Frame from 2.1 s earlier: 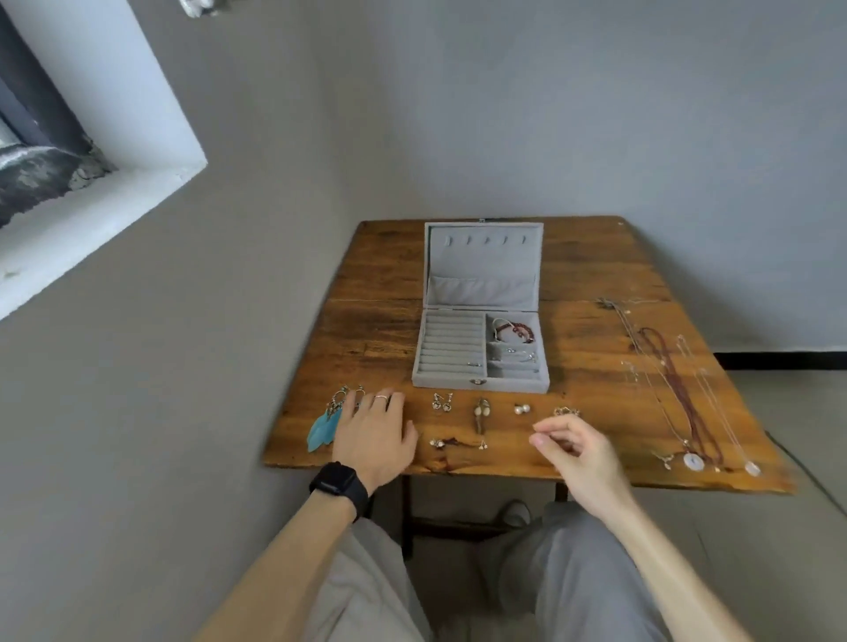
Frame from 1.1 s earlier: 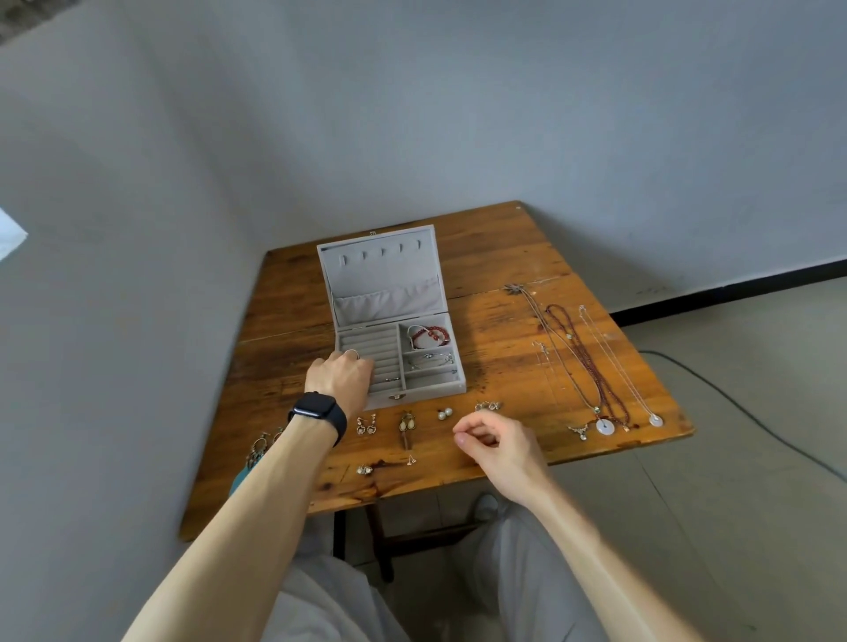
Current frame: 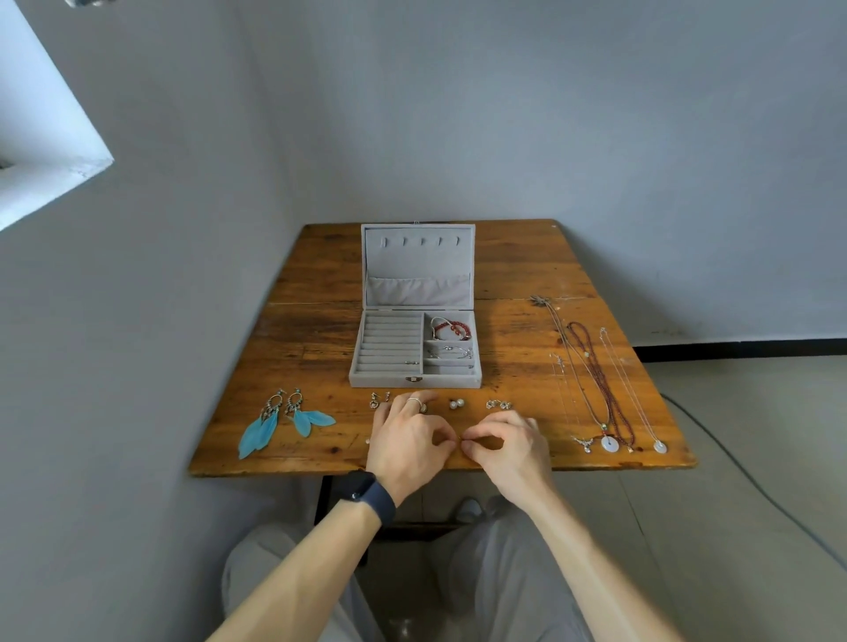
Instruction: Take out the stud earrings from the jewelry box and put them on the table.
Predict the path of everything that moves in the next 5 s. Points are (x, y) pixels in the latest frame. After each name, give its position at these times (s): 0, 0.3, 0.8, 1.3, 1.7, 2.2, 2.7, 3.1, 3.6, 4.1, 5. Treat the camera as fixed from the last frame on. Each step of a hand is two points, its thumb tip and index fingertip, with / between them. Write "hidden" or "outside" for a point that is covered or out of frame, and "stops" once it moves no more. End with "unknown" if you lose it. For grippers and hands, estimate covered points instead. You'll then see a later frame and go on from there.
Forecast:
left hand: (455, 432)/(454, 433) (456, 435)/(454, 433) (456, 435)/(452, 429) (349, 401)/(336, 376) (348, 410)/(333, 379) (347, 413)/(334, 381) (347, 411)/(333, 380) (349, 411)/(336, 381) (389, 359)/(392, 344) (404, 356)/(407, 357) (481, 420)/(481, 417)
right hand: (461, 439)/(461, 436) (462, 440)/(462, 436) (462, 441)/(464, 435) (472, 430)/(466, 422) (424, 363)/(421, 352) (412, 361)/(413, 356) (421, 349)/(417, 352) (494, 427)/(489, 419) (492, 434)/(491, 427) (492, 432)/(491, 425) (512, 437)/(507, 434)

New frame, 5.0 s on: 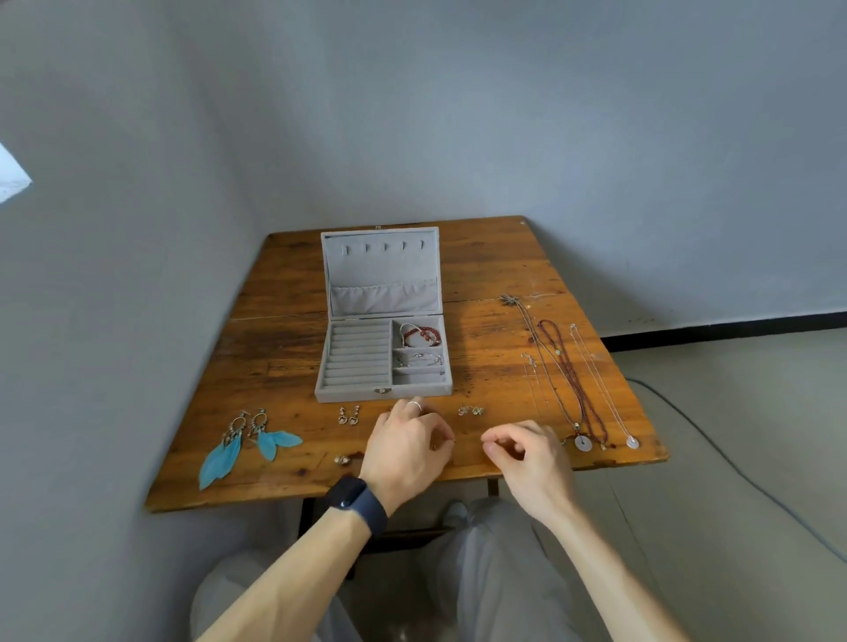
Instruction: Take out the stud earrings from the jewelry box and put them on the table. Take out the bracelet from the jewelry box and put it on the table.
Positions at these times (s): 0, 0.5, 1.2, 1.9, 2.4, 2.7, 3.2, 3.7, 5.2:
white bracelet with red beads: (413, 335) (413, 335) (413, 335) (413, 335) (413, 335) (411, 334) (470, 336) (476, 366) (485, 359)
red beaded bracelet: (425, 336) (425, 336) (425, 336) (425, 336) (425, 336) (425, 336) (425, 336) (419, 338) (477, 315)
left hand: (452, 429)/(452, 426) (470, 441)/(470, 439) (474, 438)/(472, 435) (367, 367)/(357, 337) (363, 368)/(357, 342) (362, 368)/(356, 342) (365, 365)/(359, 343) (400, 330)/(411, 324) (474, 315)/(475, 317)
right hand: (485, 444)/(480, 441) (484, 448)/(481, 440) (482, 447)/(480, 441) (482, 435)/(473, 424) (421, 325)/(427, 329) (418, 329)/(427, 328) (481, 333)/(479, 329) (492, 367)/(489, 363) (489, 367)/(488, 366)

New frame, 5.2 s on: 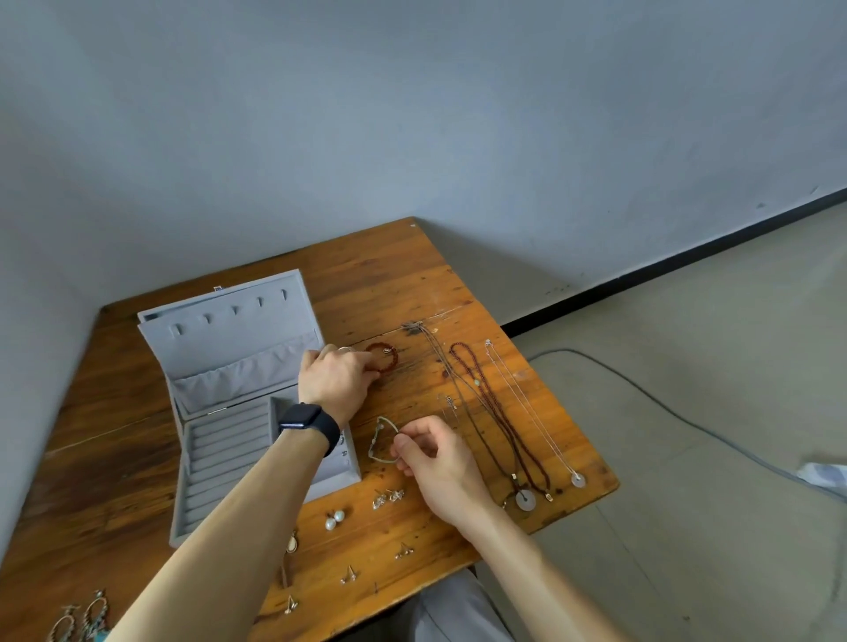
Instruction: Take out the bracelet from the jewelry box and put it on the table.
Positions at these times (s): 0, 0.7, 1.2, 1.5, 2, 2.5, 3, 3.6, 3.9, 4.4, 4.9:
white bracelet with red beads: (385, 441) (382, 441) (375, 407) (385, 394) (393, 390) (387, 392) (393, 396) stops
thin silver bracelet: (315, 442) (315, 442) (315, 442) (315, 442) (315, 442) (315, 442) (315, 442) (299, 437) (291, 435) (306, 428) (290, 472)
left hand: (373, 363)/(377, 362) (258, 442)/(244, 406) (251, 442)/(237, 406) (250, 443)/(235, 406) (251, 443)/(235, 405) (251, 444)/(236, 407) (250, 443)/(234, 405) (254, 442)/(236, 407) (251, 442)/(233, 407) (253, 444)/(235, 408) (289, 475)/(288, 441)
right hand: (399, 436)/(399, 433) (400, 439)/(398, 438) (389, 389)/(386, 391) (396, 379)/(397, 384) (402, 379)/(409, 373) (389, 403)/(395, 380) (331, 416)/(328, 403) (296, 439)/(303, 431) (292, 429)/(292, 439) (299, 414)/(285, 410) (297, 469)/(281, 466)

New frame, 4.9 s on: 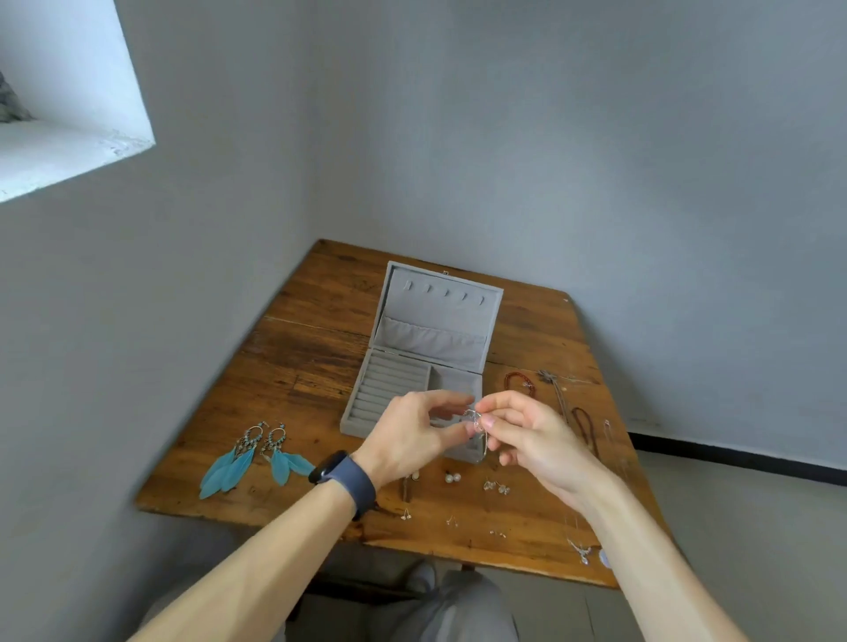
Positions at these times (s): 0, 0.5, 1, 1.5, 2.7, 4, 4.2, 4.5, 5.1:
thin silver bracelet: (471, 420) (470, 507) (475, 513) (489, 499) (524, 445) (525, 456) stops
thin silver chain bracelet: (466, 422) (465, 503) (465, 502) (469, 500) hidden (529, 517) (554, 533) (549, 514) (529, 509)
left hand: (478, 420)/(475, 399) (461, 484)/(452, 481) (446, 483)/(450, 476) (465, 483)/(461, 492) (459, 452)/(450, 459) (523, 497)/(512, 505) (539, 527)/(529, 533) (533, 504)/(522, 506) (506, 483)/(490, 486)
right hand: (482, 420)/(472, 411) (487, 486)/(477, 473) (487, 500)/(484, 487) (508, 473)/(508, 462) (550, 432)/(550, 422) (546, 534)/(540, 535) (581, 533)/(576, 530) (573, 505)/(572, 508) (550, 488)/(546, 481)

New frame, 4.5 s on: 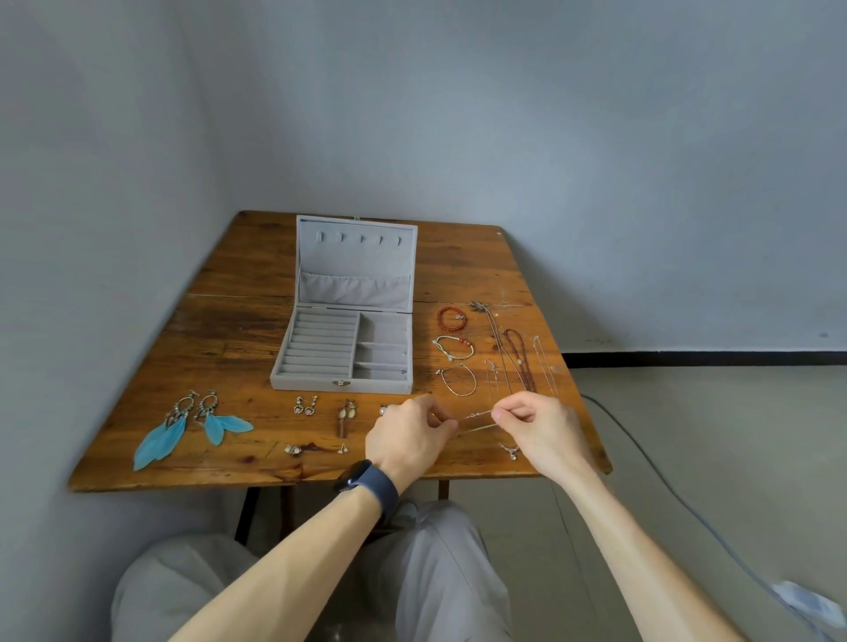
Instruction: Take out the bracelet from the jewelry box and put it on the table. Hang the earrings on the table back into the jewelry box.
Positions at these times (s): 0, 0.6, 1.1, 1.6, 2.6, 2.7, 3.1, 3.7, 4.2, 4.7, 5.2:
blue feather earring: (161, 438) (161, 438) (161, 438) (161, 438) (183, 441) (185, 435) (171, 417) (247, 383) (277, 385) (268, 367) (293, 299)
blue feather earring: (220, 422) (220, 422) (220, 422) (220, 422) (215, 426) (213, 425) (191, 413) (280, 375) (344, 390) (351, 330) (355, 292)
left hand: (458, 416)/(448, 420) (433, 404)/(421, 410) (375, 452)/(363, 420) (350, 443)/(347, 414) (184, 388)/(192, 372) (183, 385)/(189, 382) (162, 360)/(166, 366) (265, 299)/(269, 307) (316, 307)/(315, 317) (307, 306)/(308, 312) (309, 249)/(273, 236)
right hand: (495, 410)/(494, 413) (479, 402)/(477, 397) (478, 403)/(475, 398) (411, 407)/(404, 395) (198, 378)/(199, 378) (198, 376)/(200, 378) (189, 359)/(180, 363) (273, 299)/(266, 288) (312, 332)/(311, 320) (315, 311)/(307, 320) (335, 244)/(329, 248)

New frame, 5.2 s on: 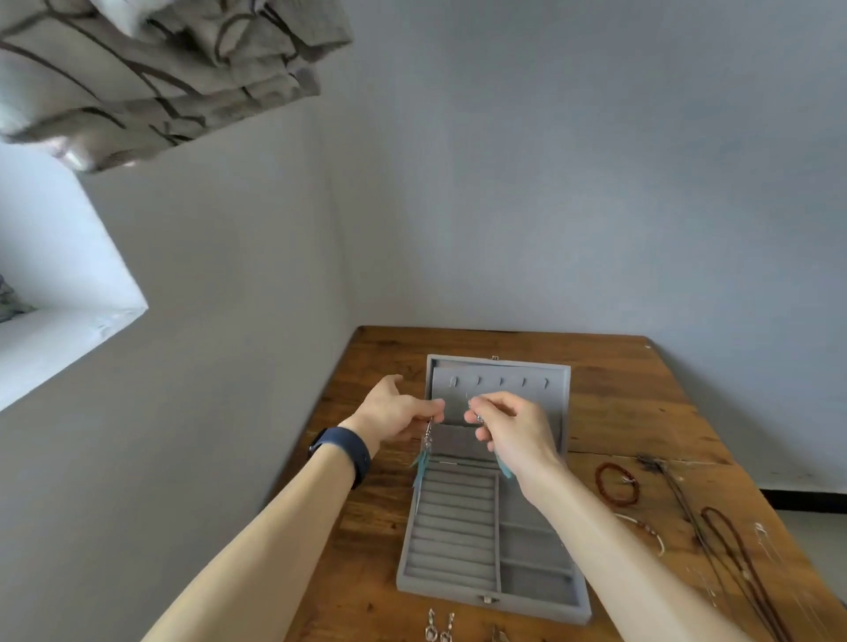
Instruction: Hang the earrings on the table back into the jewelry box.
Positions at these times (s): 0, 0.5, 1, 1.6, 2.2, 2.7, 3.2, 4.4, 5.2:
blue feather earring: (422, 459) (407, 443) (406, 449) (406, 451) (407, 452) (410, 468) outside outside (487, 438)
blue feather earring: (503, 465) (478, 437) (492, 412) (479, 416) (447, 415) (454, 410) stops
left hand: (445, 403)/(401, 377) (438, 409)/(428, 390) (438, 405)/(426, 390) (436, 406)/(427, 390) (437, 405)/(427, 389) (412, 408)/(421, 407) (426, 518)/(437, 497) (494, 550)/(491, 517) (443, 405)/(414, 366)
right hand: (476, 397)/(469, 403) (457, 380)/(451, 392) (486, 412)/(486, 408) (479, 416)/(488, 415) (461, 444)/(458, 425) (440, 452)/(443, 429) (422, 558)/(411, 549) (506, 579)/(494, 586) (464, 385)/(459, 396)

